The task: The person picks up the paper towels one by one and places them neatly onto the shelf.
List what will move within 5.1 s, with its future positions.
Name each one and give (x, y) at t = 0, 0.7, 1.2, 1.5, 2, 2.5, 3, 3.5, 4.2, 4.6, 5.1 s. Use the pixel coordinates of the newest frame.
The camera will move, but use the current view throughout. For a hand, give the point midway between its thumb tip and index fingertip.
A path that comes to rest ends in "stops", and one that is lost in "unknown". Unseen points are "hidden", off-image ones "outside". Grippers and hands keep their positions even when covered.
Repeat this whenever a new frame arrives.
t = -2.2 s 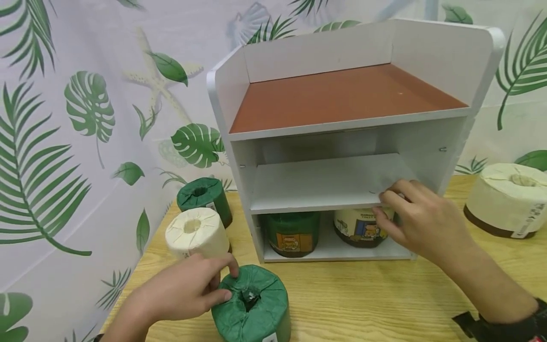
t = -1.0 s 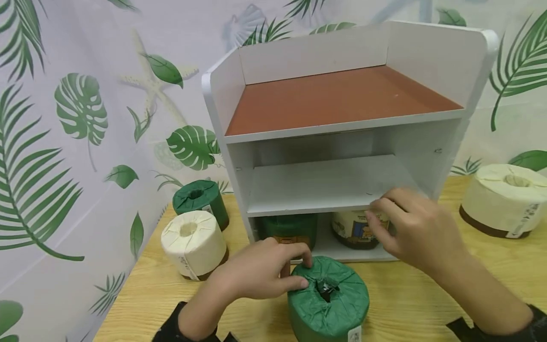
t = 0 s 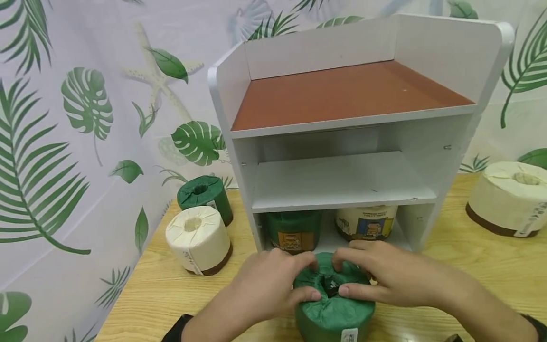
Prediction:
green wrapped paper roll: (333, 300) (336, 302) (333, 301) (332, 302) (325, 298) (325, 299) (320, 296) (320, 300) stops
left hand: (323, 276) (327, 278) (325, 276) (326, 279) (318, 271) (317, 272) (306, 263) (312, 270) (308, 278) (304, 275) (299, 279)
right hand: (339, 273) (355, 276) (343, 267) (343, 268) (347, 265) (338, 266) (342, 261) (348, 277) (346, 276) (347, 279) (344, 283)

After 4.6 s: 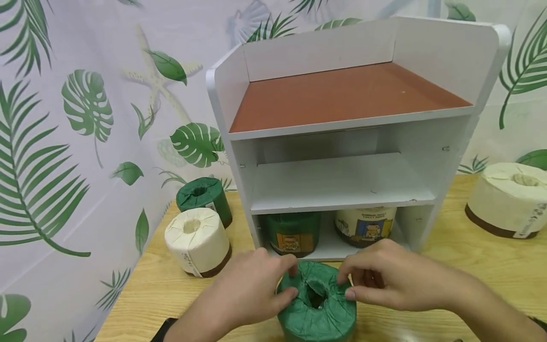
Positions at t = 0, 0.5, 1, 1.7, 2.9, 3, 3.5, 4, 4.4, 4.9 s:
green wrapped paper roll: (317, 304) (316, 304) (311, 301) (305, 301) (310, 173) (310, 172) (294, 166) stops
cream wrapped paper roll: (197, 241) (197, 241) (197, 241) (197, 241) (197, 241) (197, 241) (197, 241) (197, 241) (200, 243) (216, 268)
left hand: (302, 276) (298, 280) (294, 285) (256, 207) (255, 209) (255, 208) (243, 199) (195, 214) (202, 213) (219, 238)
right hand: (346, 281) (343, 284) (337, 275) (315, 312) (338, 189) (336, 193) (321, 198) (337, 202) stops

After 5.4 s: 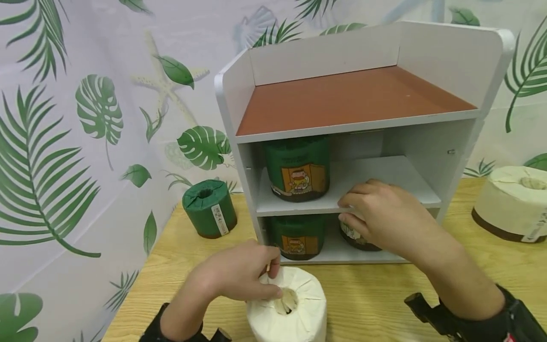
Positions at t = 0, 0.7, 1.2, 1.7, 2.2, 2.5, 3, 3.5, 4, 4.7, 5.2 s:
cream wrapped paper roll: (287, 309) (334, 297) (329, 297) (330, 297) (325, 297) (326, 296) (324, 299) (327, 298) (324, 298) (319, 296) (316, 296)
left hand: (285, 276) (314, 262) (309, 272) (315, 277) (305, 268) (314, 280) (306, 284) (313, 288) (302, 277) (293, 274) (265, 229)
right hand: (341, 211) (343, 256) (354, 271) (344, 256) (348, 273) (342, 264) (348, 280) (340, 268) (350, 275) (342, 275) (330, 307)

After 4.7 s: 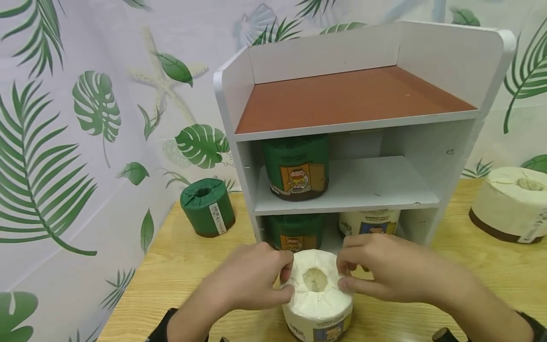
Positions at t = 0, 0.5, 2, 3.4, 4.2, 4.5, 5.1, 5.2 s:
cream wrapped paper roll: (317, 296) (315, 296) (383, 165) stops
green wrapped paper roll: (208, 207) (208, 207) (208, 207) (210, 247) (259, 288) (307, 306) (325, 312) (326, 311)
left hand: (291, 274) (264, 228) (263, 229) (227, 240) (259, 286) (304, 318) (331, 317) (330, 313)
right hand: (340, 275) (328, 307) (399, 160) (397, 157) (399, 163) (375, 206) (336, 282) (334, 283)

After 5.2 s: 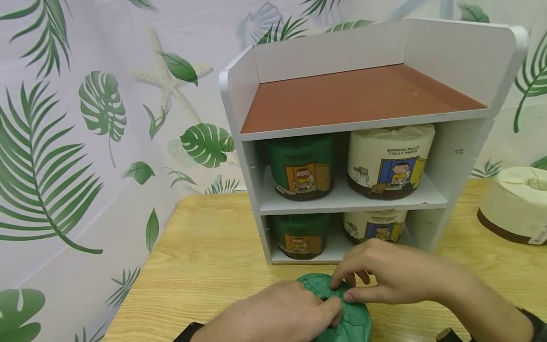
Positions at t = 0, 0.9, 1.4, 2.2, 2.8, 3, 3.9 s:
green wrapped paper roll: (333, 314) (328, 316) (329, 309) (324, 300) stops
left hand: (336, 315) (312, 308) (311, 278) (302, 281) (320, 298) (307, 291) (307, 289)
right hand: (340, 285) (347, 291) (356, 281) (359, 287) (344, 270) (349, 281) (361, 252)

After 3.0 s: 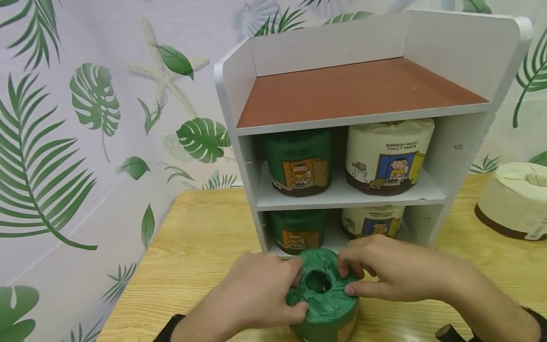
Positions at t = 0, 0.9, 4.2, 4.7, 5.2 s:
green wrapped paper roll: (323, 295) (322, 295) (288, 63) stops
left hand: (304, 287) (304, 285) (271, 222) (272, 223) (275, 219)
right hand: (346, 277) (358, 248) unknown

